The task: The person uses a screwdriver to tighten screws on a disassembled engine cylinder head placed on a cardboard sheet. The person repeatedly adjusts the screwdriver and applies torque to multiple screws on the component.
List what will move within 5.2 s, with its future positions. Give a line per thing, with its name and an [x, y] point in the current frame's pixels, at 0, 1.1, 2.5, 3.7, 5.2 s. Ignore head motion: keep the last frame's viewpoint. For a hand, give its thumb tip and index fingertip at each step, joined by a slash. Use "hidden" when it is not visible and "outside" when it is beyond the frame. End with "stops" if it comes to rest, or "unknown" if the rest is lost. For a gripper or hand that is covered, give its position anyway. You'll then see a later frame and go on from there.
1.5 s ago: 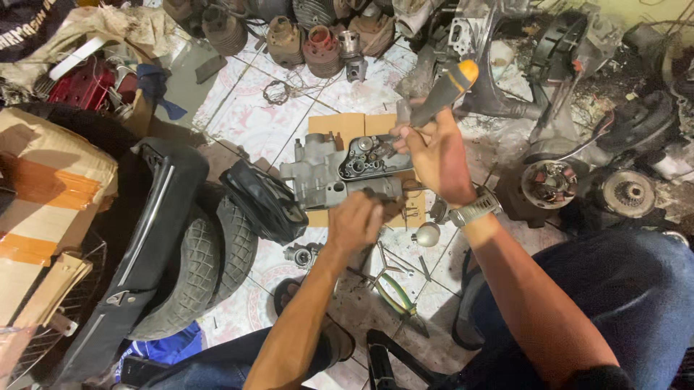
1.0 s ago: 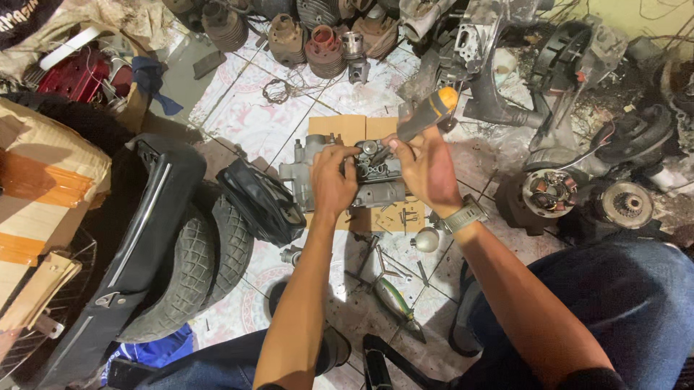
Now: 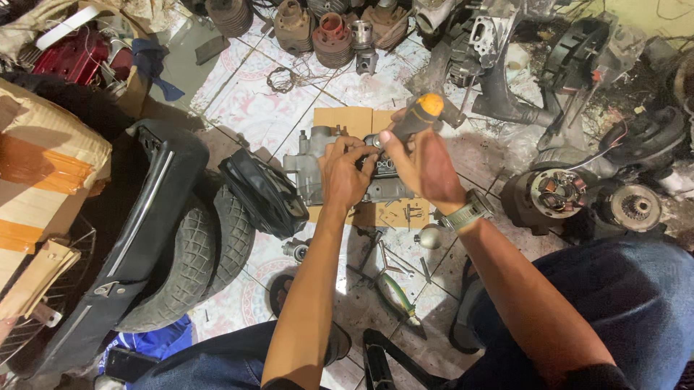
right hand: [389, 133]/[391, 120] [378, 135]/[377, 121] [378, 139]/[376, 137] stops

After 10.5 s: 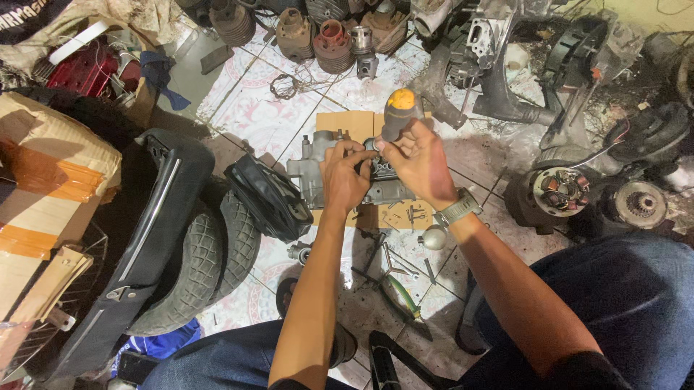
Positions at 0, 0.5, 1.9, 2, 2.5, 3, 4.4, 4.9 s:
black and yellow screwdriver: [395, 121] [398, 126] [405, 129] [406, 127] [484, 84] [500, 82] [456, 100] [430, 98]
left hand: [368, 164]/[375, 159] [368, 163]/[376, 158] [375, 165]/[375, 158] [377, 164]/[375, 158] [396, 192]/[400, 188] [396, 230]/[393, 229] [346, 153]/[343, 140] [383, 157]/[379, 138]
right hand: [377, 144]/[384, 135] [379, 143]/[384, 136] [393, 144]/[381, 148] [393, 144]/[381, 147] [454, 104]/[442, 97] [468, 102]/[456, 99] [428, 122]/[435, 105] [406, 118]/[416, 91]

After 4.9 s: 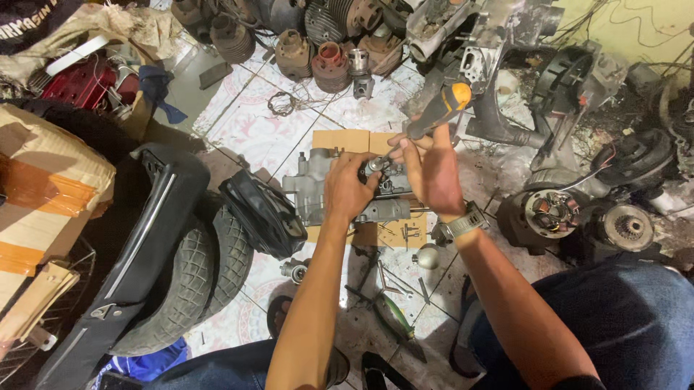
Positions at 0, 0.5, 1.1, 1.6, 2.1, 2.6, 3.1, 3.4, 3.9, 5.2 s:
black and yellow screwdriver: [425, 122] [420, 122] [411, 124] [416, 125] [414, 122] [398, 133] [383, 139] [386, 139] [387, 135] [393, 131]
right hand: [402, 141]/[412, 116] [399, 142]/[409, 117] [392, 132]/[391, 122] [397, 116]/[388, 148] [394, 117]/[392, 145] [382, 136]/[373, 130] [372, 146]/[383, 133] [371, 149]/[381, 147] [379, 148]/[380, 146] [379, 147]/[383, 141]

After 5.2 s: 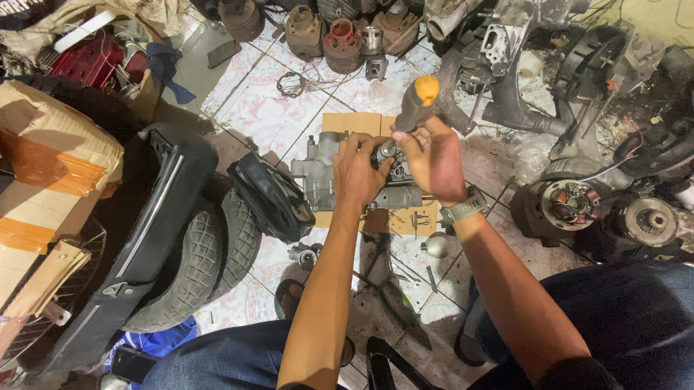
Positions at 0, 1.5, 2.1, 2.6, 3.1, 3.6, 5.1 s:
black and yellow screwdriver: [409, 115] [415, 116] [417, 117] [419, 116] [424, 116] [428, 113] [423, 110]

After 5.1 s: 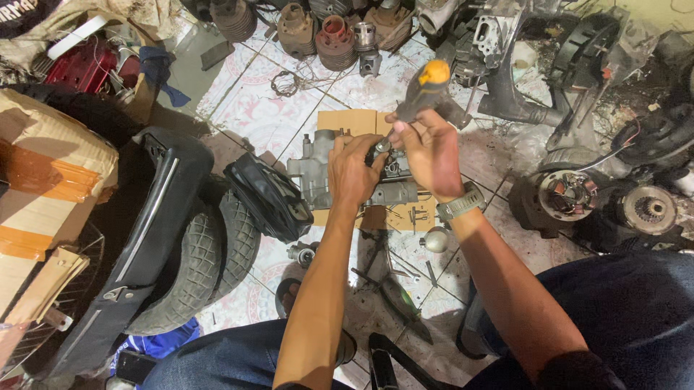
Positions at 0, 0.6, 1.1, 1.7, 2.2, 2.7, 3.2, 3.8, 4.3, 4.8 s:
black and yellow screwdriver: [413, 104] [410, 106] [413, 103] [422, 95] [494, 64] [600, 88] [576, 87] [533, 90] [491, 82] [452, 84]
left hand: [386, 156]/[382, 141] [385, 157]/[383, 141] [385, 157]/[382, 141] [387, 153]/[383, 139] [398, 210]/[394, 199] [400, 224]/[403, 222] [399, 215]/[401, 222] [416, 244]/[407, 247] [378, 162]/[373, 148] [384, 157]/[378, 139]
right hand: [394, 122]/[394, 119] [390, 125]/[396, 119] [394, 122]/[395, 117] [402, 114]/[401, 111] [465, 93]/[463, 89] [544, 108]/[542, 109] [531, 104]/[528, 108] [475, 111]/[484, 98] [441, 111]/[445, 101] [408, 115]/[417, 104]

